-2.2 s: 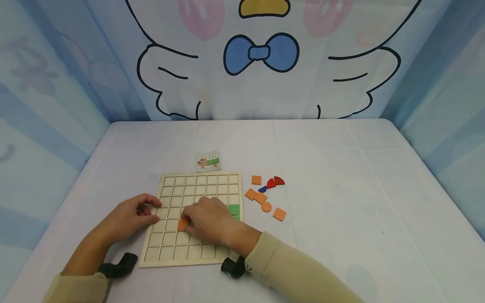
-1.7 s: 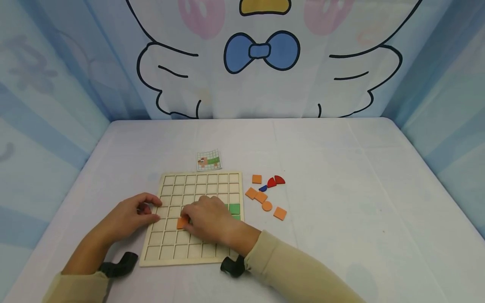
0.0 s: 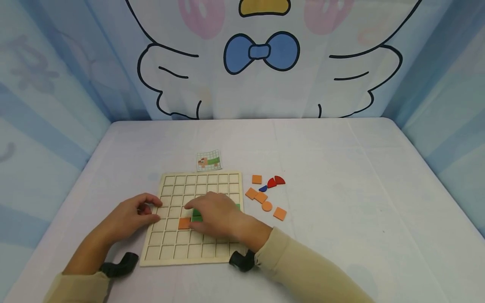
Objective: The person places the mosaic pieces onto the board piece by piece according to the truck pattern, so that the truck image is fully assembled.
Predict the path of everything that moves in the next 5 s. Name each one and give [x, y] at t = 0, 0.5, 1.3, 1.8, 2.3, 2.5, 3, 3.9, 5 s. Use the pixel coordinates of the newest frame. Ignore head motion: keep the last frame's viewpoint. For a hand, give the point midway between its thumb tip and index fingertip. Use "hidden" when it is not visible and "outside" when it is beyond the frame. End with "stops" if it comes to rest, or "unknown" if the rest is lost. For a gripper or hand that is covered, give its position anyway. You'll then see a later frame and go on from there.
orange square tile: [261, 198] [261, 198] [261, 198] [258, 197] [257, 198] [257, 199] [258, 198] [245, 199] [200, 206]
right hand: [190, 215] [230, 199] [260, 194] [261, 196] [258, 197] [258, 198] [258, 198] [246, 198] [200, 205]

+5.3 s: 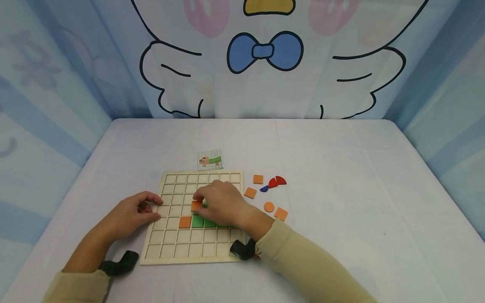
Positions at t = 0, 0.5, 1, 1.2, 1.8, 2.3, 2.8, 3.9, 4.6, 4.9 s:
orange square tile: [196, 206] [187, 209] stops
right hand: [196, 204] [188, 206] [187, 206] [187, 206] [187, 205] [191, 203] [218, 195] [271, 201] [283, 210] [282, 211]

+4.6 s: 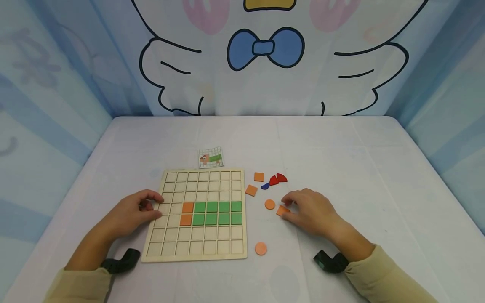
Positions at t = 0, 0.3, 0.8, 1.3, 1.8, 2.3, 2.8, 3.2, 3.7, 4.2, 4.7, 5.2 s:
orange square tile: [283, 211] [282, 211] [280, 209] [280, 206] [280, 205] [279, 203] [279, 202] [269, 195] [241, 192] [215, 194] [200, 197] [194, 197]
right hand: [284, 208] [283, 209] [281, 208] [280, 204] [279, 204] [283, 202] [283, 200] [272, 195] [244, 191] [218, 193] [204, 194] [197, 194]

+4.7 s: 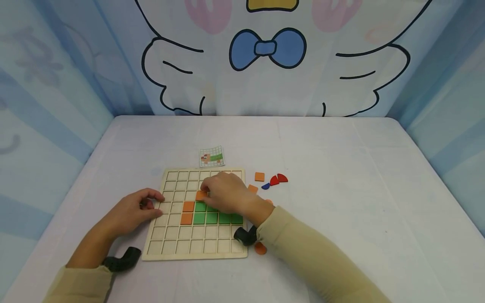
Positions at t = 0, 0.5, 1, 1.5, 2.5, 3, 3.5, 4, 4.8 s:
orange square tile: [201, 196] [195, 196] [190, 195] stops
right hand: [205, 193] [198, 193] [195, 192] [193, 192] [210, 187] [234, 189] [257, 187] [275, 182] [281, 180]

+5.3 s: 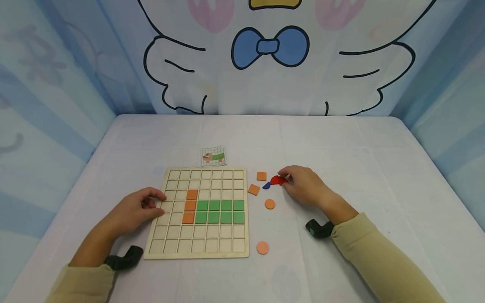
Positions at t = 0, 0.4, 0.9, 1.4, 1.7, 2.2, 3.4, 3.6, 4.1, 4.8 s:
red quarter-circle tile: [282, 180] [283, 181] [284, 183] [285, 183] [284, 184] [285, 184] [239, 183] [227, 185] [201, 190] [184, 194]
right hand: [282, 179] [280, 181] [283, 181] [285, 183] [286, 184] [286, 184] [242, 183] [230, 184] [203, 188] [186, 191]

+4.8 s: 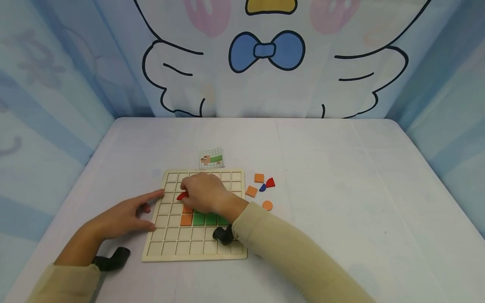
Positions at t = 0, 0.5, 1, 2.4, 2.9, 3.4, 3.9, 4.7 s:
right hand: [184, 193] [181, 194] [181, 194] [202, 185] [239, 177] [263, 176] [270, 177] [272, 183]

